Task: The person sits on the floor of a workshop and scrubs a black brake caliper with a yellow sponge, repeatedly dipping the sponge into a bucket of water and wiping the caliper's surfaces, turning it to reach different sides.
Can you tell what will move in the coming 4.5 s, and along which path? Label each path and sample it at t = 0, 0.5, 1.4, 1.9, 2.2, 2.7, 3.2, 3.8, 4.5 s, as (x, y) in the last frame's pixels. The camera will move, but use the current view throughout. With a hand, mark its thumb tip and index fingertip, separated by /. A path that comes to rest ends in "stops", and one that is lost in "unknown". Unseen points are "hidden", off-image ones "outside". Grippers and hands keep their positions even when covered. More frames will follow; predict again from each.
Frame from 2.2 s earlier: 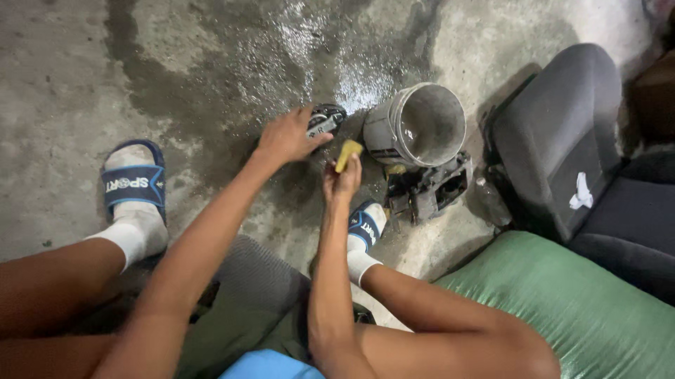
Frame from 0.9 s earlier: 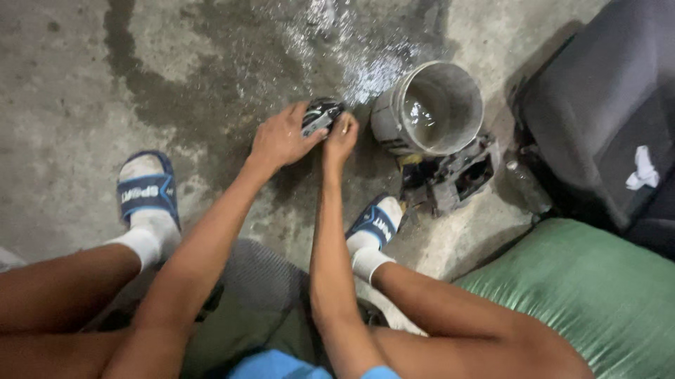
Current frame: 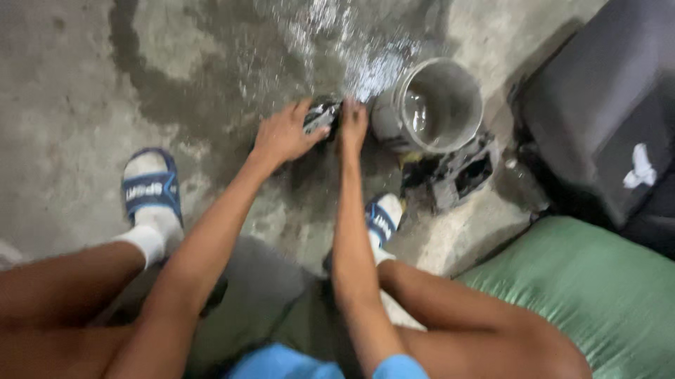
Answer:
yellow sponge: (342, 135) (340, 141) (341, 136) (333, 115) (332, 123) (332, 108) (331, 132) (329, 107) (330, 107)
right hand: (349, 91)/(344, 101) (358, 118)/(343, 116) (339, 124)/(338, 121) (329, 109)/(326, 117) (328, 112)/(329, 112) (334, 106)/(330, 110) (337, 110)/(340, 110) (332, 107)/(330, 111) (331, 105)/(329, 108)

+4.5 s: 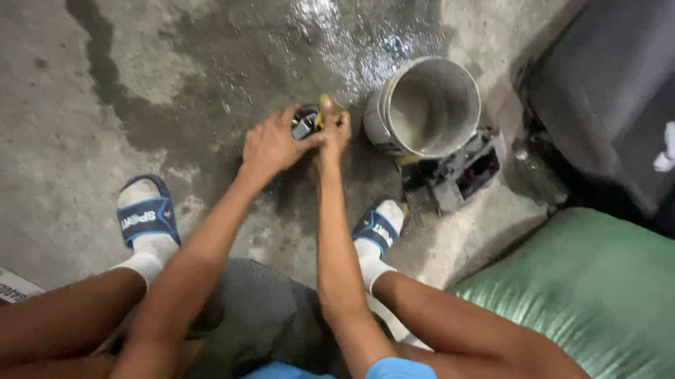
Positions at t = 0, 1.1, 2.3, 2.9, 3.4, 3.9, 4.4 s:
black brake caliper: (303, 125) (308, 114) (310, 127) (318, 114) (321, 111) (322, 108) (324, 115)
yellow sponge: (325, 111) (300, 157) hidden (393, 86) (336, 139) (328, 127) (345, 118)
left hand: (322, 140)/(296, 108) (321, 109)/(302, 98) (314, 150)/(294, 107) (320, 136)/(300, 97) (321, 136)/(304, 88) (325, 133)/(304, 88) (320, 138)/(307, 99)
right hand: (325, 108)/(324, 111) (316, 129)/(311, 138) (419, 88)/(419, 82) (395, 73)/(392, 61) (336, 119)/(346, 108) (322, 94)/(334, 94) (337, 98)/(336, 107)

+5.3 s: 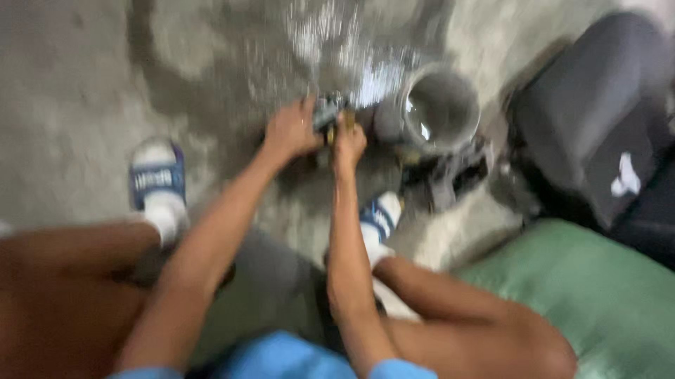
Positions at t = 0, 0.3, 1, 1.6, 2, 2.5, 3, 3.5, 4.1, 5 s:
yellow sponge: (340, 126) (346, 140) (339, 137) (357, 116) (361, 118) (362, 114) (351, 126) (361, 115) (362, 124) (352, 151)
left hand: (321, 138)/(310, 97) (322, 140)/(311, 94) (323, 142)/(313, 92) (323, 144)/(312, 93) (329, 145)/(317, 95) (328, 141)/(316, 92) (333, 137)/(318, 97) (332, 137)/(320, 92) stops
right hand: (340, 104)/(338, 122) (341, 130)/(340, 128) (343, 131)/(342, 121) (349, 98)/(352, 98) (349, 109)/(351, 112) (347, 103)/(349, 110) (346, 104)/(344, 110) (345, 104)/(345, 112) (348, 111)/(348, 115) (349, 138)/(350, 137)

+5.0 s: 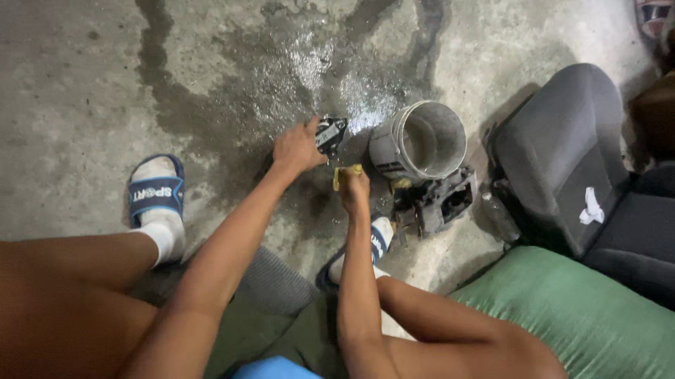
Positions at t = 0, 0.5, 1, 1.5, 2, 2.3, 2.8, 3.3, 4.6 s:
yellow sponge: (344, 176) (353, 164) (347, 145) hidden hidden hidden hidden hidden hidden
right hand: (341, 163)/(342, 162) (355, 158)/(360, 150) (343, 141)/(351, 132) (347, 139)/(353, 127) (352, 137)/(351, 137) (355, 130)/(356, 137) (354, 135)/(352, 139) (350, 142)/(355, 137) (350, 141)/(352, 141)

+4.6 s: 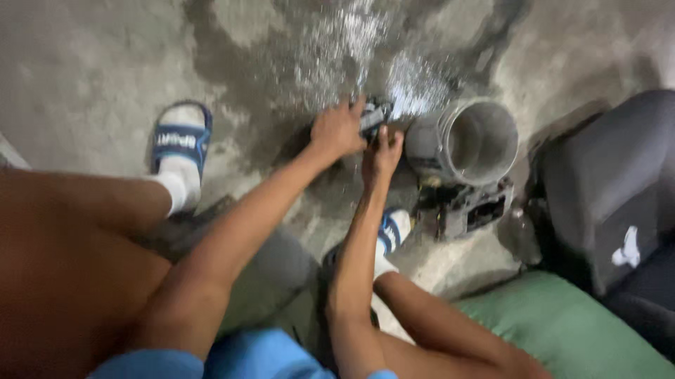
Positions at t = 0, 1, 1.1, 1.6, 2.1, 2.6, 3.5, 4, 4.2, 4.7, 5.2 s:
black brake caliper: (370, 118) (364, 116) (365, 114) (363, 113) (342, 114) (335, 119) (309, 95) (295, 100) (298, 97) (309, 80) (313, 84)
yellow sponge: hidden hidden hidden hidden (438, 132) (431, 131) (449, 134) (458, 136) (468, 110) (338, 100) (300, 125)
left hand: (361, 144)/(358, 97) (361, 142)/(354, 94) (359, 140)/(353, 93) (360, 138)/(351, 92) (341, 136)/(332, 86) (337, 142)/(325, 92) (316, 82)/(293, 45) (285, 62)/(277, 52) (282, 67)/(275, 56) (328, 87)/(329, 101) (299, 119)/(300, 111)
right hand: (385, 125)/(388, 125) (381, 106)/(383, 116) (385, 108)/(386, 115) (455, 122)/(459, 115) (438, 127)/(432, 128) (428, 133)/(425, 137) (467, 127)/(461, 126) (454, 139)/(454, 131) (470, 111)/(468, 103) (339, 98)/(341, 86) (334, 95)/(343, 89)

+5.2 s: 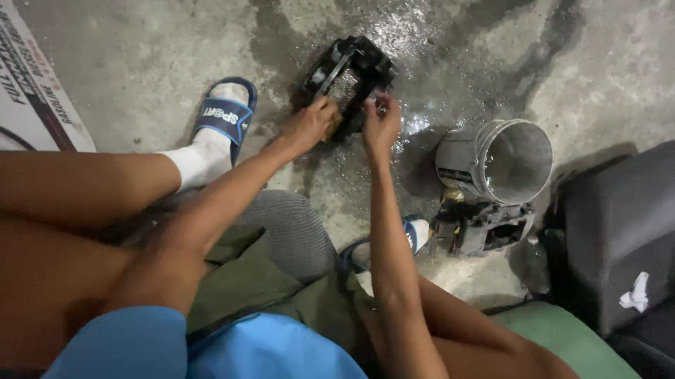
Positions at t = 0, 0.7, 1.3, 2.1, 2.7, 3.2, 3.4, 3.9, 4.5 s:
black brake caliper: (350, 84) (334, 85) (336, 94) (334, 91) (330, 93) (328, 94) (322, 92) stops
yellow sponge: (330, 122) (315, 133) (303, 142) (313, 124) (308, 125) hidden hidden hidden hidden
left hand: (330, 116)/(333, 108) (303, 138)/(311, 124) (298, 158)/(307, 131) (295, 150)/(310, 126) (289, 159)/(303, 129) (288, 169)/(303, 130) (287, 170)/(303, 127) (285, 156)/(300, 119) (287, 154)/(299, 117)
right hand: (369, 98)/(378, 94) (349, 83)/(374, 84) (350, 97)/(385, 92) (349, 90)/(380, 88) (352, 89)/(376, 90) (348, 91)/(371, 89) (348, 88)/(371, 88) (345, 82)/(369, 81) (340, 85)/(363, 85)

